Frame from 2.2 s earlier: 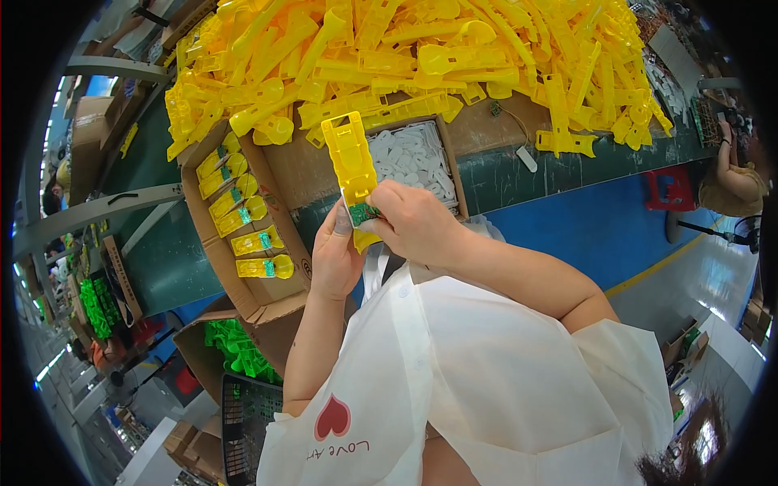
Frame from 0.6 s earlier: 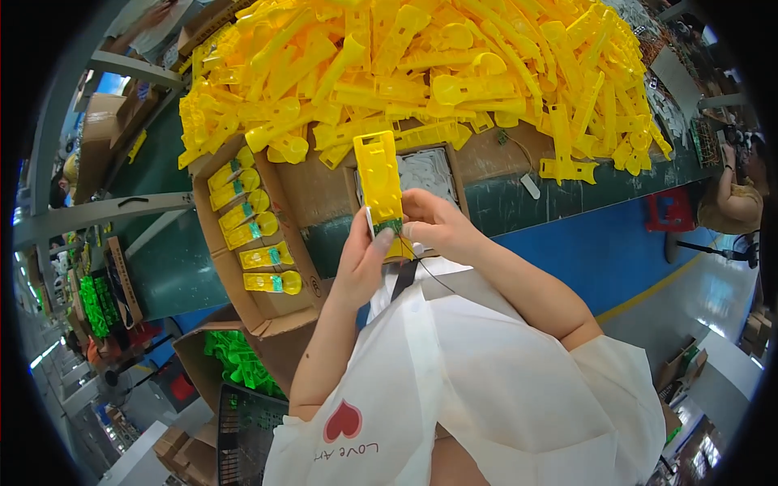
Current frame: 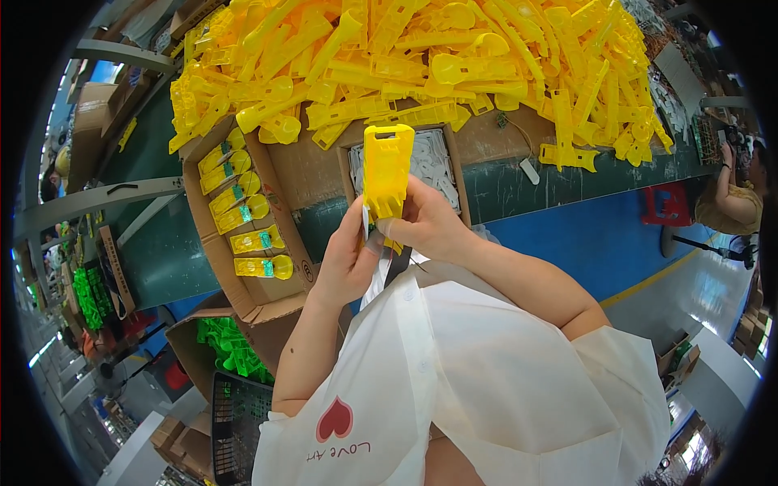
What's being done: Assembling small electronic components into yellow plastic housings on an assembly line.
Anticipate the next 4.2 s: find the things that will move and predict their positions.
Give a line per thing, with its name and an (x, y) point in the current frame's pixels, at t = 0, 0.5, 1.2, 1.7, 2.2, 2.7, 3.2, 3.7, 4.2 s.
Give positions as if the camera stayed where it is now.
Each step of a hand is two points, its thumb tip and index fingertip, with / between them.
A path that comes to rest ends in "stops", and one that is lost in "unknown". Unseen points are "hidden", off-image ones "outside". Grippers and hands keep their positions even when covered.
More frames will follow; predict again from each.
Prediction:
yellow plastic housing: (387, 182) (362, 177) (333, 163) (372, 189) (383, 190) (394, 188) (381, 197) (342, 196) (259, 288)
green circuit board with wires: (376, 225) (369, 210) (348, 199) (366, 217) (377, 214) (383, 221) (373, 232) (348, 220) (262, 284)
left hand: (379, 233)/(377, 192) (342, 205)/(365, 182) (330, 203)/(335, 172) (346, 198)/(377, 188) (354, 195)/(391, 190) (356, 200)/(399, 195) (347, 213)/(392, 206) (326, 215)/(358, 200) (266, 279)/(269, 273)
right hand: (380, 222)/(371, 191) (378, 222)/(379, 197) (425, 220)/(421, 213) (422, 125)/(418, 110) (451, 146)/(431, 108) (421, 162)/(407, 155) (414, 169)/(398, 163) (374, 205)/(374, 193) (379, 200)/(383, 191)

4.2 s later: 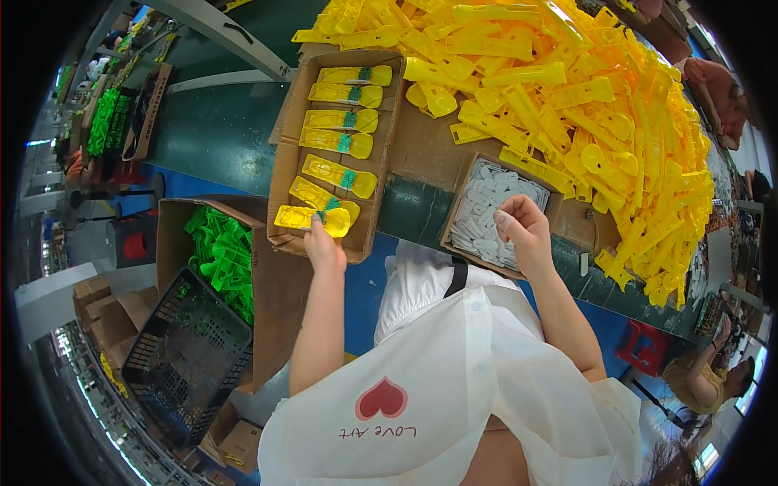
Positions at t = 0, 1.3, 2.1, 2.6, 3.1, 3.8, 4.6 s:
yellow plastic housing: (312, 220) (328, 231) stops
green circuit board with wires: (320, 219) (338, 235) stops
yellow plastic housing: (608, 170) (550, 169) (410, 187) (489, 205) (512, 217) (508, 207) (517, 230)
white oval plastic button: hidden hidden hidden (521, 214) (515, 238) (549, 218) (518, 249)
left hand: (317, 216)/(320, 211) (487, 218)/(474, 157) (423, 217)/(415, 210) (514, 227)/(503, 212) (493, 198)/(515, 219) (514, 204)/(522, 204) (508, 222)/(517, 232)
right hand: (496, 218)/(501, 213) (552, 177)/(550, 167) (505, 209)/(504, 206) (529, 236)/(529, 229) (523, 240)/(516, 241) (550, 217)/(549, 219) (520, 252)/(519, 258)

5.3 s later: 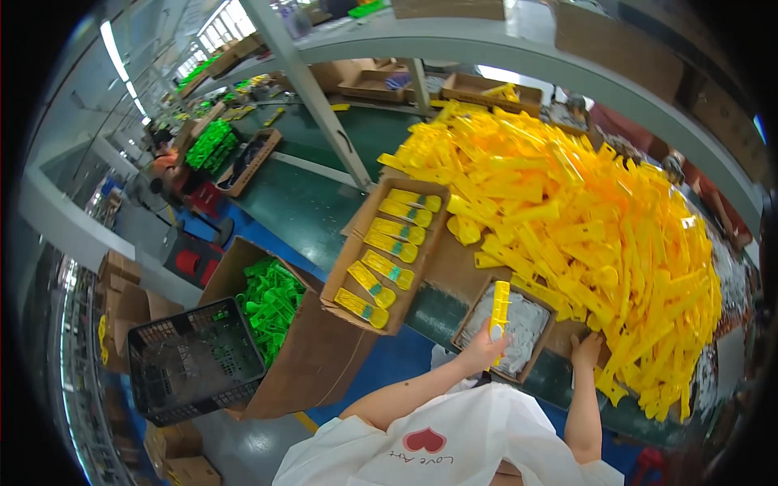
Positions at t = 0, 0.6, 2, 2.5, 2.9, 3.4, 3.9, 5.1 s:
yellow plastic housing: (498, 321) (511, 301) (515, 320) (517, 324) (512, 325) (526, 312) (526, 317) (530, 331)
white oval plastic button: (492, 329) (499, 319) (496, 336) (498, 335) (493, 337) (510, 322) (510, 331) (509, 345)
green circuit board with wires: (562, 328) (537, 326) (534, 347) (527, 346) (524, 346) (535, 334) (533, 341) (526, 350)
left hand: (511, 339)/(503, 324) (524, 328)/(525, 311) (499, 301)/(524, 319) (507, 307)/(522, 320) (502, 307)/(519, 320) (516, 334)/(522, 319) (518, 343)/(522, 324) (512, 357)/(526, 338)
right hand: (576, 335)/(589, 331) (537, 341)/(544, 331) (515, 355)/(521, 361) (514, 351)/(520, 355) (505, 357)/(515, 351) (516, 347)/(526, 338) (517, 346)/(514, 347) (515, 352)/(516, 337)

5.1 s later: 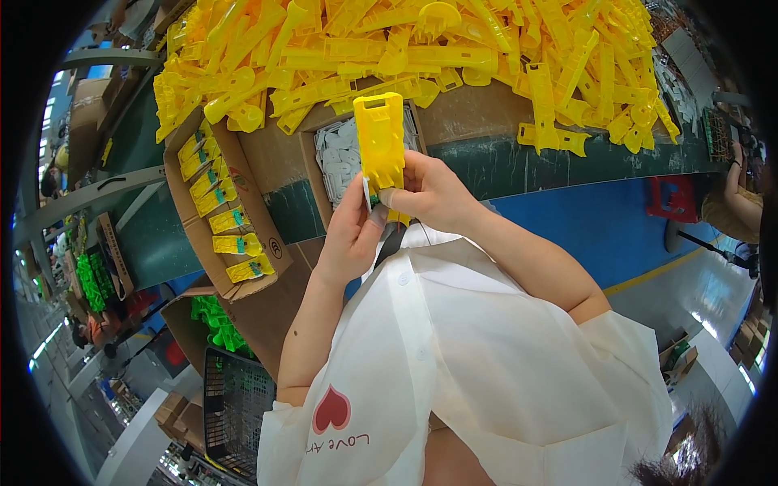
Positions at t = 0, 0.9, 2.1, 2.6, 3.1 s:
yellow plastic housing: (383, 156) (337, 157) (351, 183) (363, 177) (315, 204)
white oval plastic button: (367, 194) (323, 189) (329, 203) (339, 207) (306, 234)
green circuit board with wires: (376, 199) (345, 189) (344, 212) (356, 218) (323, 234)
left hand: (383, 206)/(383, 169) (311, 189)/(337, 159) (316, 201)/(353, 183) (320, 210)/(361, 189) (296, 236)/(326, 210)
right hand: (383, 195)/(374, 173) (394, 219)/(375, 195) (403, 128)/(378, 102) (393, 152)/(364, 145) (335, 192)/(328, 176)

